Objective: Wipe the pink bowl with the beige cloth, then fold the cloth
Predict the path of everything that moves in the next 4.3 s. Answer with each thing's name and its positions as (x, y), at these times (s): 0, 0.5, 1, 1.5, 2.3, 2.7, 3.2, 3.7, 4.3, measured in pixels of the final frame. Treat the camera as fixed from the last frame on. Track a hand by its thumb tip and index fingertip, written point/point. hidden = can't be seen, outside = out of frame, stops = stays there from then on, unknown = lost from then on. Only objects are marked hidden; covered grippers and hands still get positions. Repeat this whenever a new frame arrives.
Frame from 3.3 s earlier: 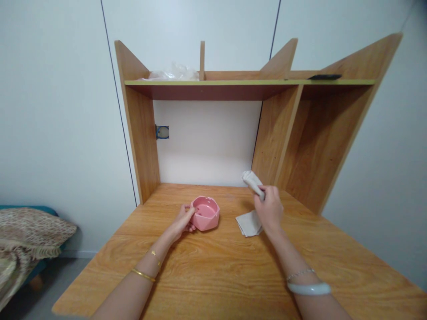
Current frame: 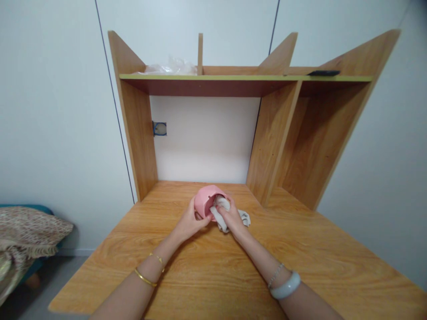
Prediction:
pink bowl: (209, 202) (209, 216) (216, 199) (211, 209) (213, 200) (209, 207) (210, 206) (211, 200) (209, 217)

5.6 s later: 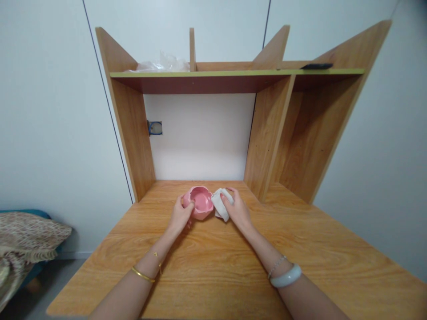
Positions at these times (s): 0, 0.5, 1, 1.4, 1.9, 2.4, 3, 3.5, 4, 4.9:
pink bowl: (199, 203) (189, 194) (201, 197) (209, 197) (241, 197) (245, 199) stops
beige cloth: (222, 204) (216, 217) (203, 247) (203, 247) (203, 247) (203, 247) (205, 250) (198, 220) (197, 217) (204, 218)
left hand: (193, 200)/(189, 196) (182, 192)/(182, 195) (194, 196)/(190, 194) (205, 201)/(196, 193) (193, 200)/(196, 201) (203, 210)/(205, 216) (205, 236)/(217, 236) (193, 209)/(190, 211) unknown
right hand: (223, 197)/(227, 190) (219, 207)/(221, 207) (213, 199)/(211, 193) (220, 201)/(215, 195) (253, 194)/(250, 196) (256, 196)/(253, 204) (225, 199)/(221, 198) (218, 215)/(217, 214) (228, 208)/(232, 212) (228, 215)/(225, 215)

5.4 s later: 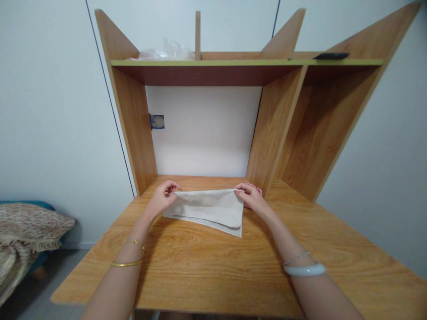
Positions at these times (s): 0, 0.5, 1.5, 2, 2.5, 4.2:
beige cloth: (205, 209) (202, 212) (205, 217) (212, 214) (223, 229) (255, 215)
left hand: (174, 194)/(179, 192) (175, 198)/(179, 197) (192, 218)/(200, 220) (198, 225)/(211, 220) (191, 214)/(197, 216) (193, 214)/(198, 212)
right hand: (236, 191)/(234, 195) (232, 204)/(230, 203) (236, 215)/(237, 214) (235, 198)/(237, 201) (226, 194)/(229, 196) (267, 207)/(267, 206)

